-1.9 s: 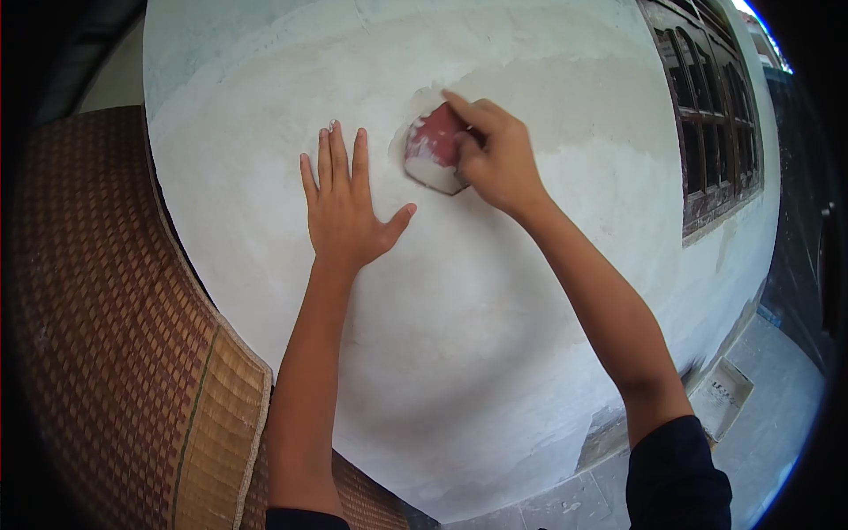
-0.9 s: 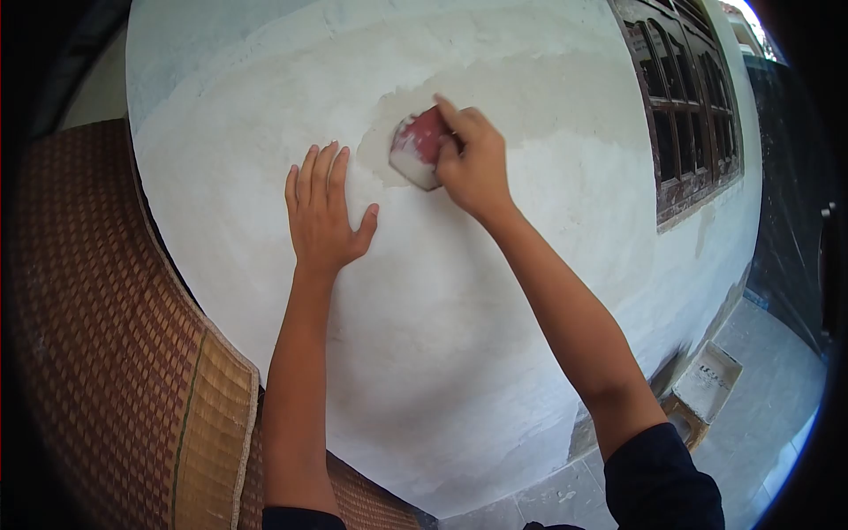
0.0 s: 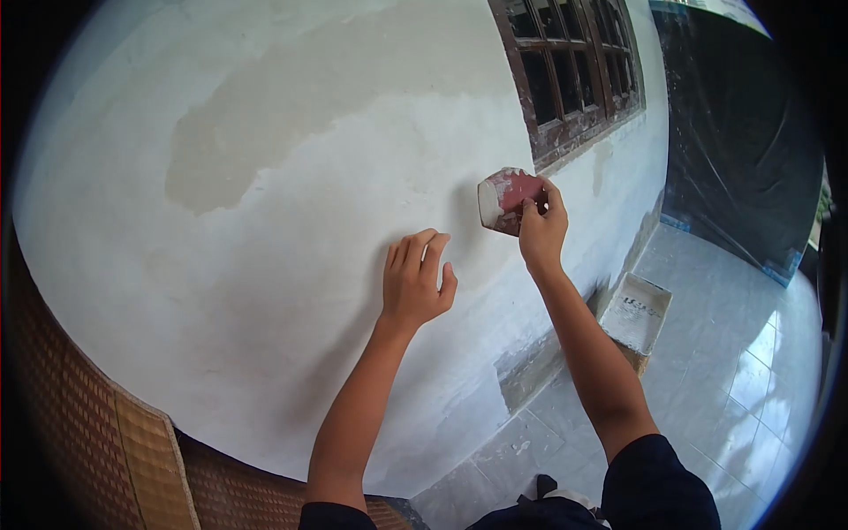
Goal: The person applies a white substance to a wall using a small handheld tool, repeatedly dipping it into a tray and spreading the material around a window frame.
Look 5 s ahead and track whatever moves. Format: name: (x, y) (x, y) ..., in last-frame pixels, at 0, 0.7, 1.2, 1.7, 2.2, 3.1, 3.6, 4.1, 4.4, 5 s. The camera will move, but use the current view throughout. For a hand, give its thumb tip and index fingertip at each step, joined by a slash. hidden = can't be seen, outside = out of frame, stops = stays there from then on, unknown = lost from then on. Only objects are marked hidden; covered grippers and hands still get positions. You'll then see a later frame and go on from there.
red plastic putty scraper: (510, 201) (621, 279) (643, 302) (646, 305) (652, 295) (649, 297) (654, 290) (650, 292) (648, 291) (644, 289)
left hand: (444, 266)/(446, 238) (606, 319)/(597, 291) (608, 315)/(601, 297) (615, 324)/(610, 307) (633, 311)/(627, 295) (625, 306)/(620, 303) (631, 314)/(624, 310) (616, 329)/(598, 326) (614, 327)/(595, 331) (616, 326)/(601, 336)
right hand: (527, 201)/(535, 179) (632, 282)/(637, 274) (651, 305)/(653, 298) (653, 308)/(653, 303) (657, 296)/(657, 291) (654, 296)/(654, 294) (659, 290)/(656, 286) (656, 295)/(651, 286) (654, 294)/(649, 284) (649, 291)/(644, 282)

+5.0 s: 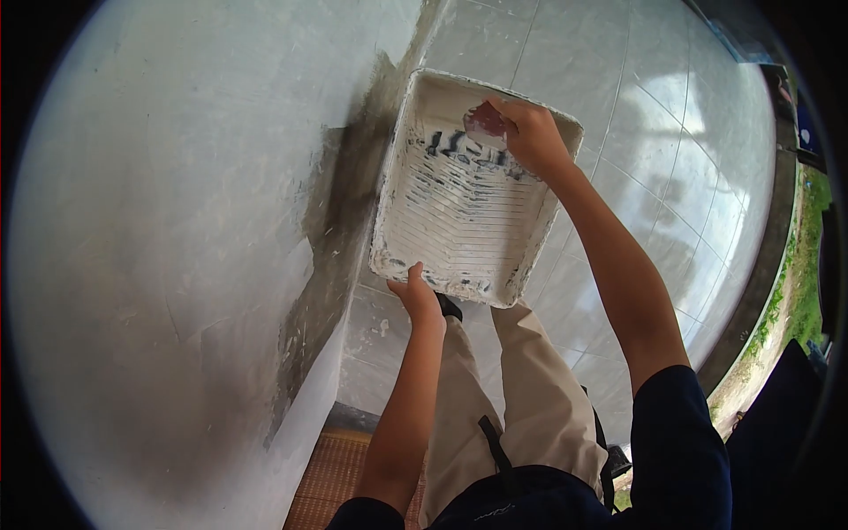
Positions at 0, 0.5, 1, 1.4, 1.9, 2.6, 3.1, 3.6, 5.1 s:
red plastic putty scraper: (486, 123) (480, 117) (489, 141) (497, 149) (492, 168) (470, 191) (455, 220) (460, 220) (270, 392)
left hand: (419, 261)/(396, 267) (421, 262)/(392, 271) (422, 263)/(392, 271) (425, 264)/(393, 268) (424, 268)/(391, 274) (422, 266)/(392, 270) (420, 266)/(396, 268) (412, 267)/(391, 272) (269, 462)/(227, 436)
right hand: (505, 129)/(485, 101) (496, 119)/(475, 93) (507, 127)/(493, 107) (511, 134)/(495, 116) (512, 158)/(497, 137) (485, 180)/(471, 158) (471, 207)/(457, 187) (477, 208)/(463, 188) (295, 398)/(271, 376)

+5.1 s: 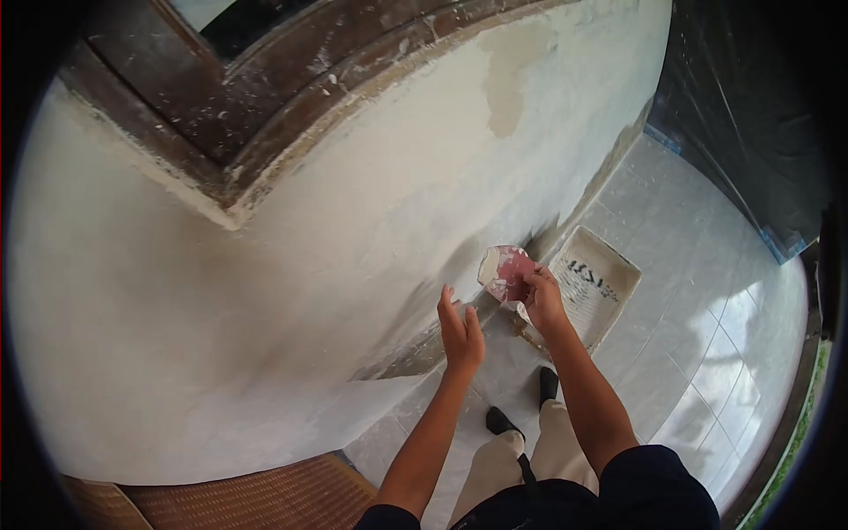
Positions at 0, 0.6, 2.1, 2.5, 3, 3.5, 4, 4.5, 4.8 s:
red plastic putty scraper: (507, 273) (410, 201) hidden (60, 377) hidden hidden hidden hidden hidden
left hand: (469, 308)/(445, 287) (379, 292)/(323, 257) (104, 465)/(83, 456) (75, 430)/(57, 423) unknown
right hand: (524, 276)/(519, 264) (445, 219)/(428, 186) unknown

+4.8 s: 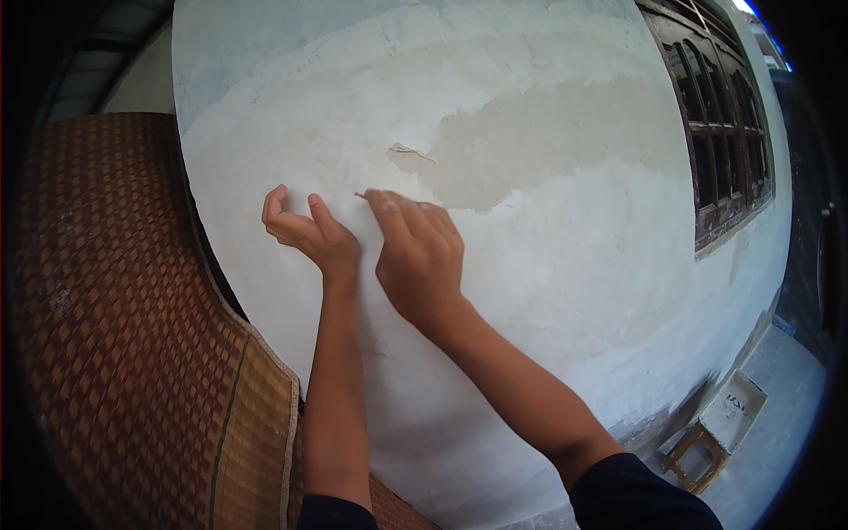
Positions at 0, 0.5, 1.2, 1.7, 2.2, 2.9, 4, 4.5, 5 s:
red plastic putty scraper: (374, 197) (421, 110) (452, 100) (451, 112) (431, 139) (448, 92) (466, 103) (475, 109) (426, 136)
left hand: (315, 195)/(283, 191) (354, 167)/(325, 138) (358, 168)/(329, 134) (361, 168)/(335, 133) (362, 168)/(338, 135) (364, 164)/(337, 131) (362, 163)/(335, 129) (361, 163)/(335, 131) (359, 163)/(335, 136)
right hand: (394, 220)/(373, 191) (441, 77)/(424, 63) (473, 74)/(456, 58) (461, 91)/(449, 74) (443, 111)/(427, 95) (455, 72)/(446, 52) (473, 78)/(463, 62) (487, 88)/(475, 68) (446, 100)/(427, 86)

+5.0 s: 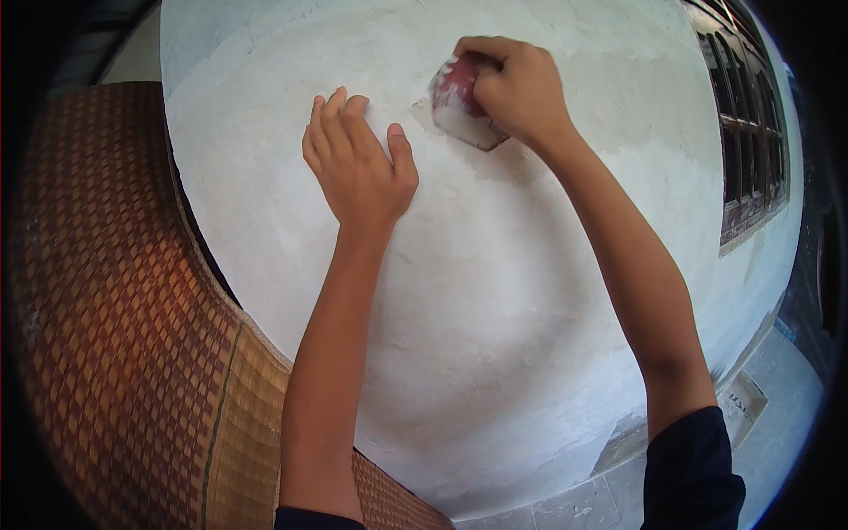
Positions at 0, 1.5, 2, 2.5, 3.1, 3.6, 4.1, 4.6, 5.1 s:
red plastic putty scraper: (468, 102) (451, 91) (476, 48) (506, 57) (515, 59) (481, 69) (463, 98) (535, 68) (536, 65)
left hand: (389, 128)/(363, 96) (372, 135)/(341, 90) (358, 86)/(334, 48) (374, 103)/(366, 52) (382, 109)/(371, 57) (377, 113)/(373, 62) (378, 112)/(374, 62) (395, 107)/(392, 56) unknown
right hand: (495, 63)/(470, 47) (440, 70)/(422, 58) (481, 22)/(463, 2) (512, 34)/(495, 15) (522, 37)/(512, 18) (484, 41)/(473, 27) (474, 68)/(450, 49) (559, 49)/(539, 27) (550, 41)/(542, 25)

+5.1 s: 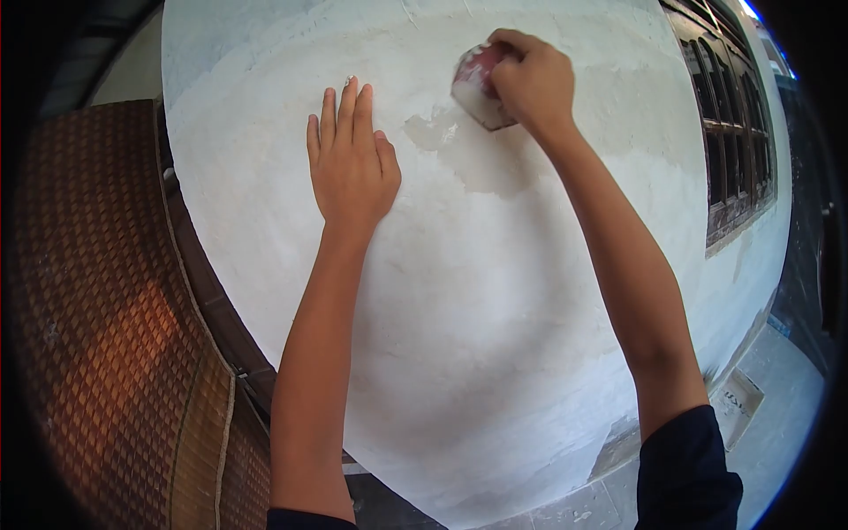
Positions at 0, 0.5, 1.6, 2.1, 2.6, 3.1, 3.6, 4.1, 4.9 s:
red plastic putty scraper: (486, 85) (454, 127) (635, 178) (714, 264) (753, 308) (755, 327) (752, 335) (758, 350) (748, 380)
right hand: (497, 61)/(492, 45) (468, 88)/(455, 73) (660, 162)/(652, 146) (727, 255)/(723, 245) (764, 305)/(761, 298) (765, 325)/(763, 319) (759, 334)/(759, 328) (764, 349)/(763, 346) (752, 380)/(751, 377)

